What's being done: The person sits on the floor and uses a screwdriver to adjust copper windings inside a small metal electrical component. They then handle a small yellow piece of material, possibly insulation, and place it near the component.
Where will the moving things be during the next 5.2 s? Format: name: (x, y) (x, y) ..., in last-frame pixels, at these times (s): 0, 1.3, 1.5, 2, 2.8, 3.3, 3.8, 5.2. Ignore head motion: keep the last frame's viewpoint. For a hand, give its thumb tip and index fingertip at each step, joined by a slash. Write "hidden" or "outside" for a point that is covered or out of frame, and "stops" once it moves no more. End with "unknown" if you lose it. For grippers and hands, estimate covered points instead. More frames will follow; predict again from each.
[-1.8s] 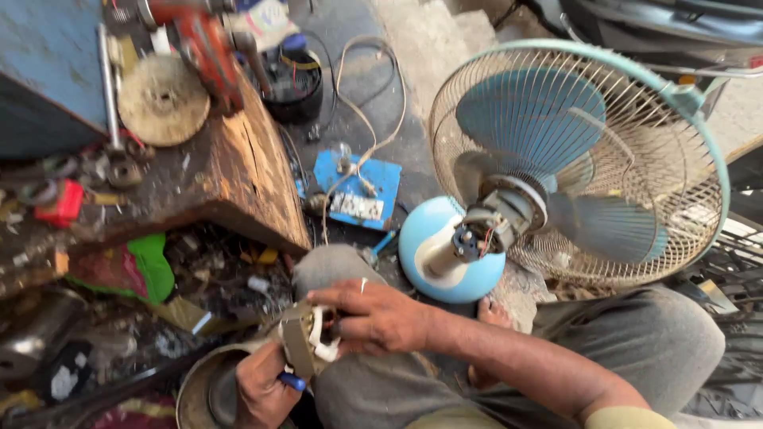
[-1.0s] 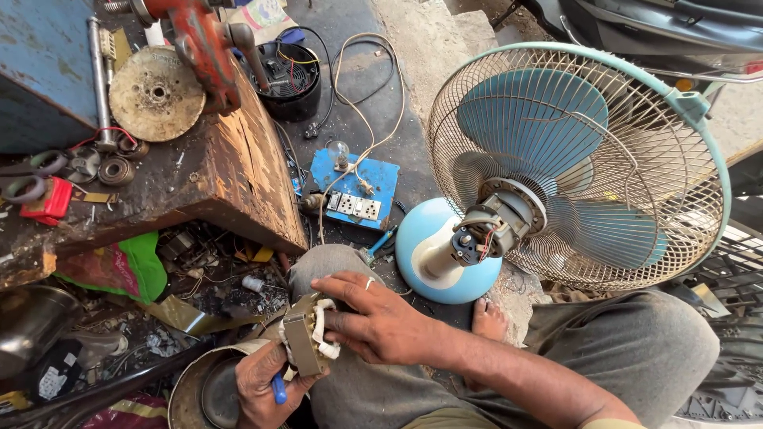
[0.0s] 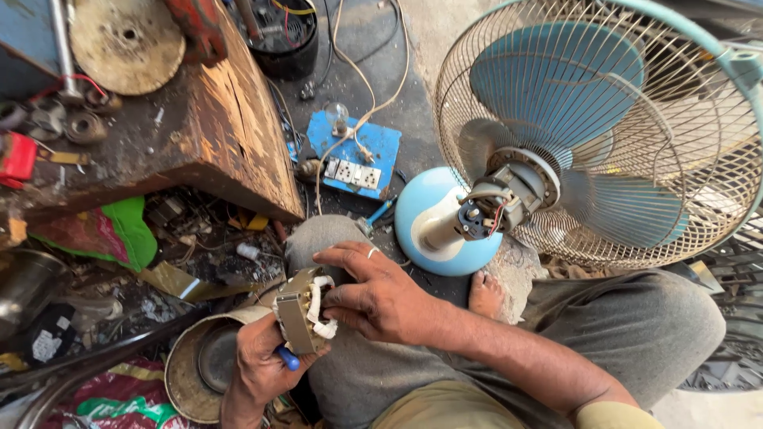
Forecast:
metal motor stator with copper windings: (304, 311) (296, 318) (303, 318) (301, 316) (503, 400) (502, 423) (492, 419) (479, 409)
blue-handled screwdriver: (287, 356) (285, 370) (297, 374) (277, 341) (435, 384) (451, 390) (458, 399) (432, 417)
left hand: (325, 343)/(312, 317) (301, 366)/(309, 322) (312, 366)/(304, 334) (339, 349)/(267, 292) (456, 419)/(452, 333) (470, 407)/(453, 391) (455, 415)/(448, 394) (457, 423)/(451, 399)
right hand: (327, 320)/(326, 304) (352, 304)/(350, 275) (326, 309)/(325, 267) (327, 305)/(317, 272) (495, 402)/(477, 365) (487, 425)/(482, 391) (487, 423)/(470, 383) (474, 410)/(456, 365)

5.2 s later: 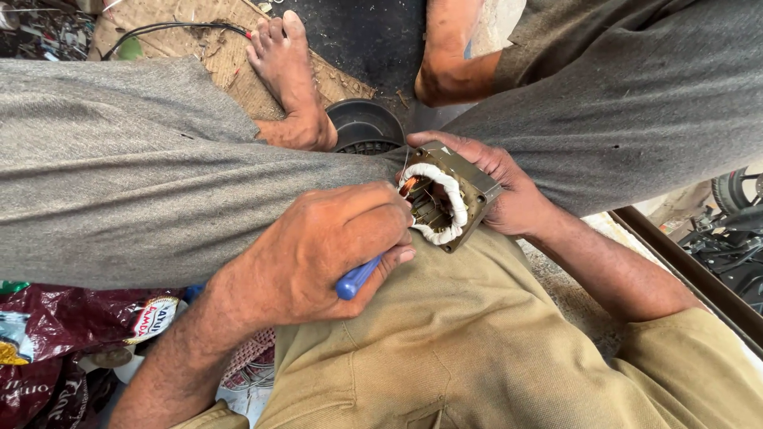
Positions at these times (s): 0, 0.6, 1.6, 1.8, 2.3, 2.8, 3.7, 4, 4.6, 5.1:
metal motor stator with copper windings: (446, 197) (438, 196) (443, 190) (439, 191) (437, 194) (436, 194) (435, 188) (430, 192) (445, 189) (440, 194)
blue-handled screwdriver: (367, 267) (330, 297) (283, 273) (318, 273) (340, 262) (273, 285) (406, 226) (342, 219) (320, 256) (319, 264)
left hand: (408, 262)/(397, 236) (378, 281)/(364, 264) (355, 259)/(347, 244) (381, 252)/(374, 238) (380, 238)/(390, 223) (343, 230)/(366, 219) (393, 198)/(391, 177) (378, 215)/(371, 182) (371, 239)/(360, 233) (367, 244)/(349, 234)
right hand: (440, 199)/(414, 139) (429, 210)/(405, 150) (435, 185)/(408, 141) (433, 190)/(406, 138) (424, 204)/(401, 140) (425, 201)/(401, 139) (428, 204)/(406, 139) (428, 201)/(405, 142) (436, 212)/(412, 138) (429, 206)/(409, 143)

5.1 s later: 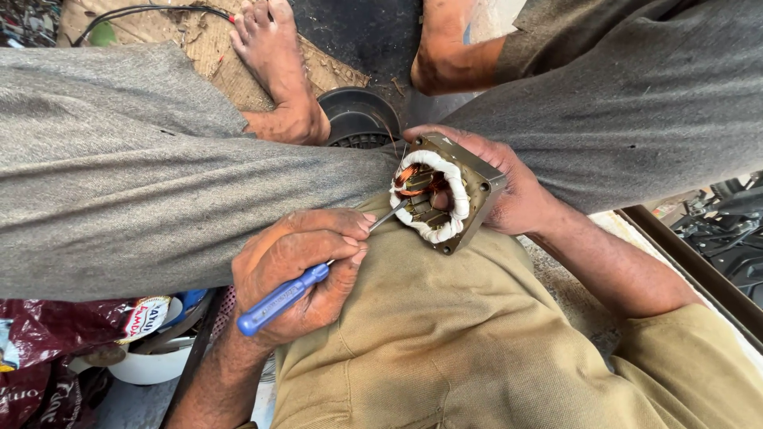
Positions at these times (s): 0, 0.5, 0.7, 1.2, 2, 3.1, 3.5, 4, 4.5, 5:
blue-handled screwdriver: (316, 274) (350, 302) (361, 326) (344, 322) (320, 263) (348, 264) (324, 240) (331, 223) (352, 223) (338, 227)
left hand: (368, 251)/(348, 243) (390, 271)/(389, 251) (391, 286)/(397, 257) (388, 283)/(386, 261) (368, 237)/(348, 237) (386, 234)/(362, 235) (371, 220)/(351, 216) (379, 208)/(365, 206) (386, 202)/(372, 200) (373, 210)/(360, 206)
right hand: (432, 207)/(412, 138) (430, 205)/(410, 138) (431, 210)/(411, 139) (432, 214)/(410, 140) (424, 201)/(408, 140) (430, 201)/(408, 146) (428, 197)/(411, 141) (433, 195)/(408, 138) (427, 189)/(410, 137) (426, 190)/(404, 134)

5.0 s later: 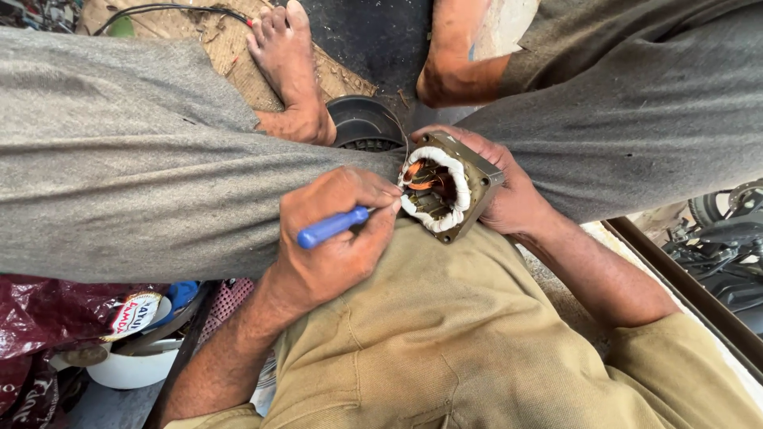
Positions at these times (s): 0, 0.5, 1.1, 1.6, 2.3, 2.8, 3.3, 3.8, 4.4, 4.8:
blue-handled screwdriver: (354, 217) (343, 235) (359, 243) (303, 245) (338, 253) (340, 261) (346, 246) (332, 240) (352, 256) (348, 234)
left hand: (387, 203)/(376, 198) (384, 205)/(370, 208) (387, 226)/(382, 216) (376, 227)/(355, 223) (391, 227)/(377, 221) (392, 235)/(378, 229) (394, 221)/(381, 217) (390, 213)/(378, 214) (390, 221)/(386, 220) (383, 214)/(380, 212)
right hand: (435, 190)/(416, 136) (437, 198)/(419, 136) (438, 205)/(416, 142) (432, 192)/(411, 140) (433, 199)/(411, 140) (434, 192)/(410, 139) (434, 204)/(411, 141) (435, 185)/(415, 132) (435, 181)/(413, 134) (437, 188)/(411, 136)

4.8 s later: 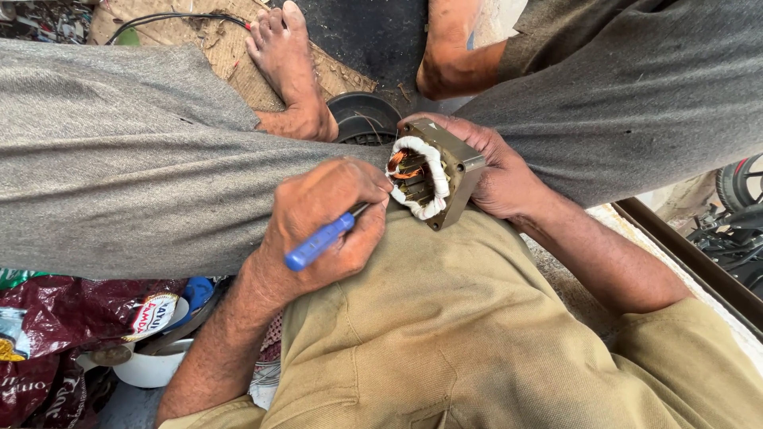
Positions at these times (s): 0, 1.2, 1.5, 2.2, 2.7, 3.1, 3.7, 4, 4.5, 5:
metal motor stator with copper windings: (433, 174) (446, 170) (446, 171) (450, 176) (447, 181) (447, 180) (440, 186) stops
blue-handled screwdriver: (342, 224) (341, 201) (350, 199) (404, 220) (405, 247) (194, 239) (352, 269) (343, 263) (340, 247) (385, 258)
left hand: (377, 203)/(373, 201) (393, 186)/(379, 181) (394, 184)/(384, 184) (396, 200)/(421, 173) (392, 225)/(389, 216) (275, 206)/(307, 194) (392, 221)/(398, 212) (388, 218)/(387, 208) (393, 211)/(391, 202) (406, 224)/(414, 214)
right hand: (434, 176)/(406, 125) (427, 171)/(411, 126) (427, 174)/(411, 124) (450, 196)/(420, 123) (434, 185)/(409, 133) (434, 187)/(410, 129) (431, 203)/(403, 132) stops

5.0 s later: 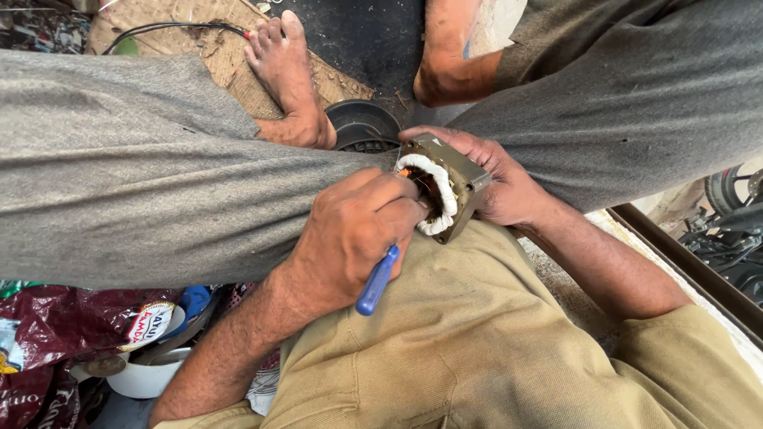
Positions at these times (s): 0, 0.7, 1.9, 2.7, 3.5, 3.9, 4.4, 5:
blue-handled screwdriver: (389, 259) (353, 253) (386, 225) (352, 244) (374, 242) (383, 247) (382, 242) (367, 231)
left hand: (408, 226)/(416, 216) (386, 227)/(386, 218) (406, 217)/(401, 203) (392, 222)/(385, 216) (396, 222)/(382, 219) (401, 225)/(390, 221) (397, 220)/(382, 221) (395, 211)/(389, 204)
right hand: (432, 205)/(404, 137) (428, 205)/(406, 149) (435, 190)/(411, 133) (428, 190)/(407, 132) (433, 193)/(411, 142) (430, 207)/(407, 144) (427, 190)/(403, 142) (427, 192)/(403, 135)

